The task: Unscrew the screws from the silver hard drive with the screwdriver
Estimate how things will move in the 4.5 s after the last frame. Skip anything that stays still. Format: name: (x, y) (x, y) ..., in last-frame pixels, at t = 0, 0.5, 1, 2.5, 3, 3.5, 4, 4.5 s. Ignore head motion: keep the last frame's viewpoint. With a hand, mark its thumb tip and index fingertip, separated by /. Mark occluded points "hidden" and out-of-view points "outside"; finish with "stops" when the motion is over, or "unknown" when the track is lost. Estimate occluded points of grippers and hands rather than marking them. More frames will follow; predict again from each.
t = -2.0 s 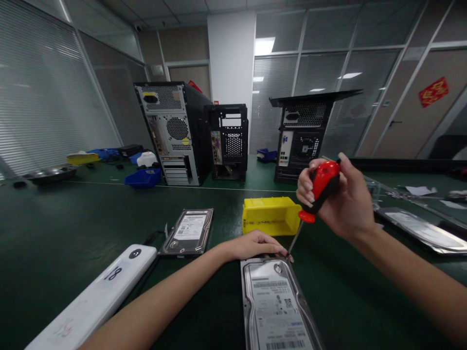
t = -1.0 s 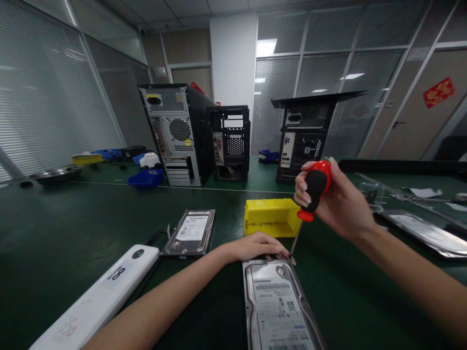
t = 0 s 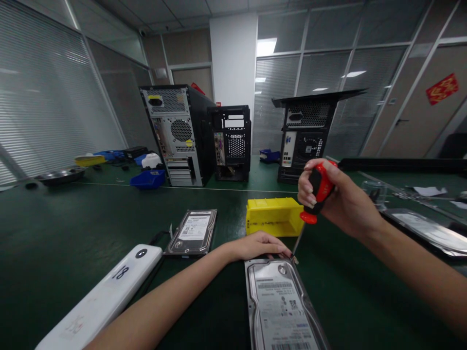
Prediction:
right hand: (323, 165)/(309, 171) (322, 165)/(316, 175) (329, 162)/(314, 171) (319, 169)/(315, 168) (321, 167)/(311, 166) (329, 163)/(309, 166) (336, 162)/(322, 172) (331, 164)/(323, 171)

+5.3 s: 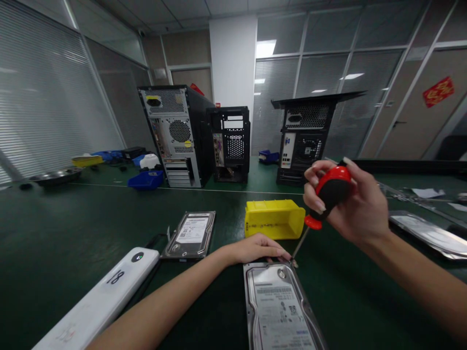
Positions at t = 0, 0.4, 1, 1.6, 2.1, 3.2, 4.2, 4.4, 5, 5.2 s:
red and black screwdriver: (321, 210) (316, 207) (311, 203) (317, 208) (316, 208) (317, 208) (316, 207) (317, 207) (314, 205) (310, 206)
right hand: (346, 159)/(319, 173) (329, 165)/(315, 175) (314, 171)/(307, 166) (320, 169)/(319, 171) (322, 170)/(317, 177) (337, 159)/(315, 171) (334, 160)/(316, 174) (338, 162)/(316, 172) (328, 165)/(310, 169) (329, 166)/(304, 169)

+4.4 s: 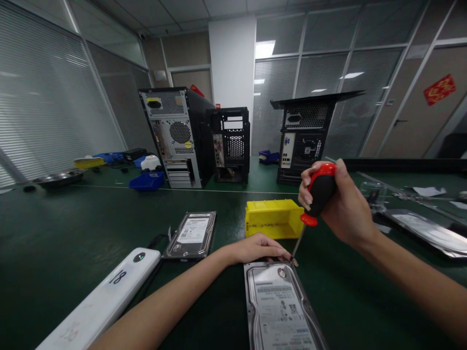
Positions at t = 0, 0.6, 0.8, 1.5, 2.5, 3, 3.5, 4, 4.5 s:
right hand: (335, 161)/(314, 172) (327, 165)/(308, 169) (327, 165)/(302, 169) (324, 169)/(305, 173) (336, 162)/(315, 172) (323, 169)/(321, 175) (329, 165)/(315, 172) (327, 166)/(309, 169) (324, 167)/(305, 166)

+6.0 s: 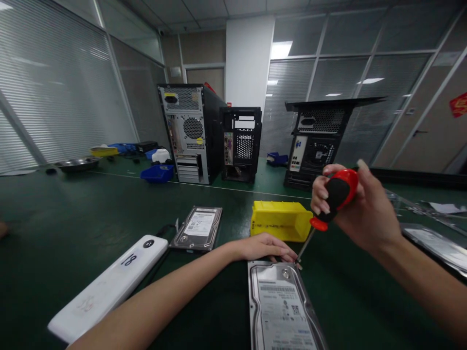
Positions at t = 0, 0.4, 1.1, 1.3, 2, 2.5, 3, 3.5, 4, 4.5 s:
right hand: (347, 167)/(328, 175) (329, 173)/(333, 182) (347, 166)/(323, 170) (335, 171)/(319, 173) (343, 166)/(323, 178) (344, 169)/(319, 176) (355, 164)/(326, 174) (342, 173)/(336, 178) (327, 179)/(331, 175) (330, 178)/(333, 175)

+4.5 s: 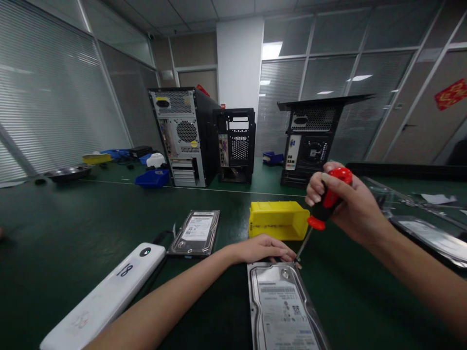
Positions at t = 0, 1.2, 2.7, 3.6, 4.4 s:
right hand: (323, 177)/(326, 174) (333, 170)/(317, 171) (323, 176)/(316, 170) (338, 167)/(314, 171) (329, 173)/(315, 172)

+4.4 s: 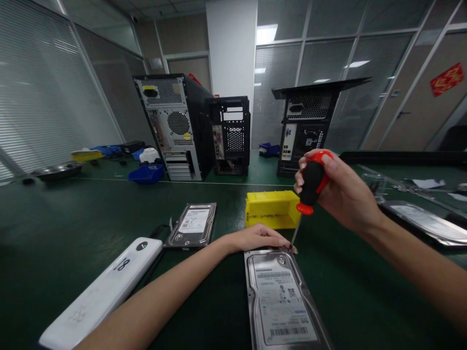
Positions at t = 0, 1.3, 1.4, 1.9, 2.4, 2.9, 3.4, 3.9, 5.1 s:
red and black screwdriver: (309, 195) (317, 197) (316, 197) (316, 198) (315, 197) (317, 198) (317, 197) (313, 198) (318, 199)
right hand: (323, 159)/(309, 159) (315, 166)/(315, 160) (323, 160)/(314, 158) (320, 163)/(315, 160) (319, 162)/(314, 159) (320, 163)/(316, 161) (318, 166)/(316, 161) (315, 167)/(312, 162) (325, 161)/(320, 161)

